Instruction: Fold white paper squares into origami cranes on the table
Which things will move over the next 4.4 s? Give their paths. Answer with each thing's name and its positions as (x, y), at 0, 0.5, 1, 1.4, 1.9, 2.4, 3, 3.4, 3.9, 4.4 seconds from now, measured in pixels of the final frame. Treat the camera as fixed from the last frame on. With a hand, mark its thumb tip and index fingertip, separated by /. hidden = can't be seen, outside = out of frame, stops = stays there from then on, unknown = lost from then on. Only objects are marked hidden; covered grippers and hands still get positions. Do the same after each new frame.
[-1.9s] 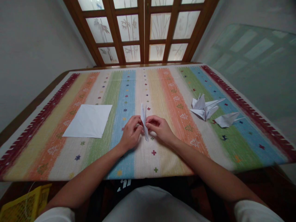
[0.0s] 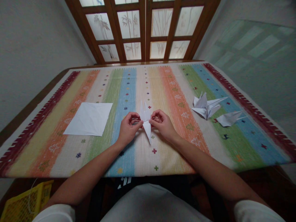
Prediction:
white origami crane: (146, 122) (146, 123) (145, 124) (145, 125) (146, 127) (148, 130) (148, 134) (147, 135) (147, 133) (145, 119)
left hand: (143, 121)/(138, 118) (141, 124)/(144, 119) (144, 121)/(142, 121) (148, 124)/(141, 117) (149, 126)/(143, 124) (149, 125)/(146, 125) (147, 122)/(144, 125) (146, 122)/(141, 128) (144, 122)/(141, 123) (152, 127)/(145, 124)
right hand: (147, 121)/(153, 118) (149, 124)/(146, 121) (146, 121)/(149, 119) (145, 124)/(151, 118) (143, 124)/(147, 127) (145, 125)/(149, 128) (142, 130)/(149, 130) (141, 133)/(150, 132) (141, 133)/(143, 132) (146, 127)/(145, 125)

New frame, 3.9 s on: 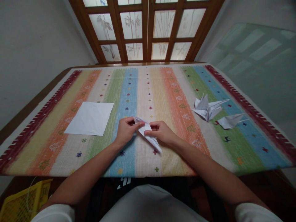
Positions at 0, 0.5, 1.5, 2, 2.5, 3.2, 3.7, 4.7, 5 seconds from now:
white origami crane: (148, 133) (146, 119) (146, 117) (147, 119) (146, 126) (144, 129) (149, 119) (146, 118) (147, 116)
left hand: (145, 123)/(143, 124) (153, 128)/(146, 125) (147, 126)/(146, 121) (149, 126)/(146, 118) (148, 125)/(146, 126) (144, 120)/(143, 127) (149, 127)/(140, 124) (147, 125)/(146, 122) (145, 123)/(145, 121)
right hand: (142, 134)/(144, 132) (147, 127)/(146, 126) (149, 123)/(149, 123) (146, 125)/(147, 126) (144, 129)/(149, 130) (142, 132)/(147, 135) (147, 123)/(152, 128) (148, 126)/(149, 125) (150, 121)/(150, 120)

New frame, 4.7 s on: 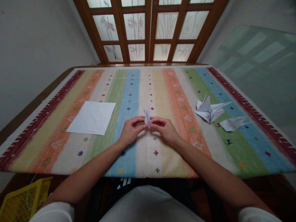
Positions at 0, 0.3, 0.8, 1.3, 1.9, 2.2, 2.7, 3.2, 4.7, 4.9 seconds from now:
white origami crane: (148, 118) (148, 117) (149, 119) (149, 119) (147, 121) (146, 125) (150, 129) (151, 125) (149, 124) (149, 124)
left hand: (148, 125)/(148, 122) (146, 124)/(146, 122) (147, 125)/(142, 115) (147, 126)/(141, 123) (149, 129)/(143, 117) (150, 131)/(148, 125) (152, 134)/(145, 124) (149, 128)/(147, 129) (145, 127)/(147, 126) (146, 128)/(148, 125)
right hand: (149, 126)/(150, 125) (151, 122)/(152, 121) (151, 124)/(154, 118) (151, 125)/(155, 119) (149, 127)/(150, 124) (153, 123)/(149, 124) (153, 126)/(150, 115) (152, 129)/(150, 115) (153, 123)/(154, 122) (153, 122)/(154, 122)

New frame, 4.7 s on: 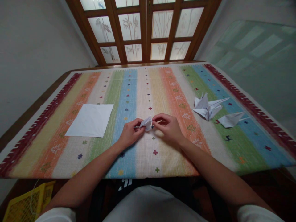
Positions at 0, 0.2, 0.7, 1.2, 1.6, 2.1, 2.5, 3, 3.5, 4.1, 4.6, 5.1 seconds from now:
left hand: (144, 128)/(146, 126) (145, 128)/(146, 125) (146, 129)/(147, 126) (146, 129)/(147, 127) (147, 130)/(148, 125) (147, 128)/(142, 123) (147, 128)/(147, 123) (150, 132)/(148, 124) (143, 128)/(145, 123) (145, 124)/(144, 124) stops
right hand: (151, 123)/(152, 122) (151, 122)/(152, 122) (152, 121)/(155, 120) (152, 122)/(157, 121) (152, 123)/(163, 123) (152, 122)/(166, 123) (157, 115)/(155, 114) (155, 116)/(156, 120) (152, 122)/(157, 123) (152, 125)/(151, 123) (153, 125)/(150, 127) (153, 125)/(150, 127)

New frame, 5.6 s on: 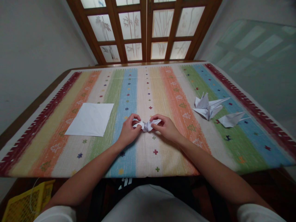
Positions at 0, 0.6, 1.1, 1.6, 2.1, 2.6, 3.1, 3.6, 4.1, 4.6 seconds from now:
left hand: (140, 125)/(140, 122) (147, 128)/(142, 123) (146, 126)/(141, 123) (147, 126)/(142, 123) (146, 124)/(140, 120) (145, 124)/(140, 120) (147, 126)/(140, 120) (145, 122)/(140, 120) (144, 122)/(137, 119) (142, 118)/(135, 119)
right hand: (151, 125)/(150, 123) (150, 125)/(151, 121) (152, 121)/(154, 117) (152, 120)/(153, 114) (153, 119)/(154, 116) (154, 118)/(155, 115) (154, 118)/(154, 115) (155, 118)/(155, 115) (155, 116)/(156, 115) (156, 114)/(156, 113)

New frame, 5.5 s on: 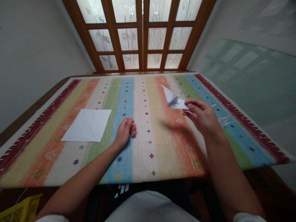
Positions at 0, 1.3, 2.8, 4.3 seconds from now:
white origami crane: (174, 100) (209, 120) stops
white paper square: (88, 125) (87, 124) (150, 123) (146, 122)
left hand: (133, 118)/(133, 123) (109, 122)/(102, 118) (131, 130)/(133, 131) (138, 129)/(142, 122)
right hand: (185, 105)/(186, 104) (236, 117)/(232, 117) (169, 122)/(167, 123) (153, 140)/(147, 129)

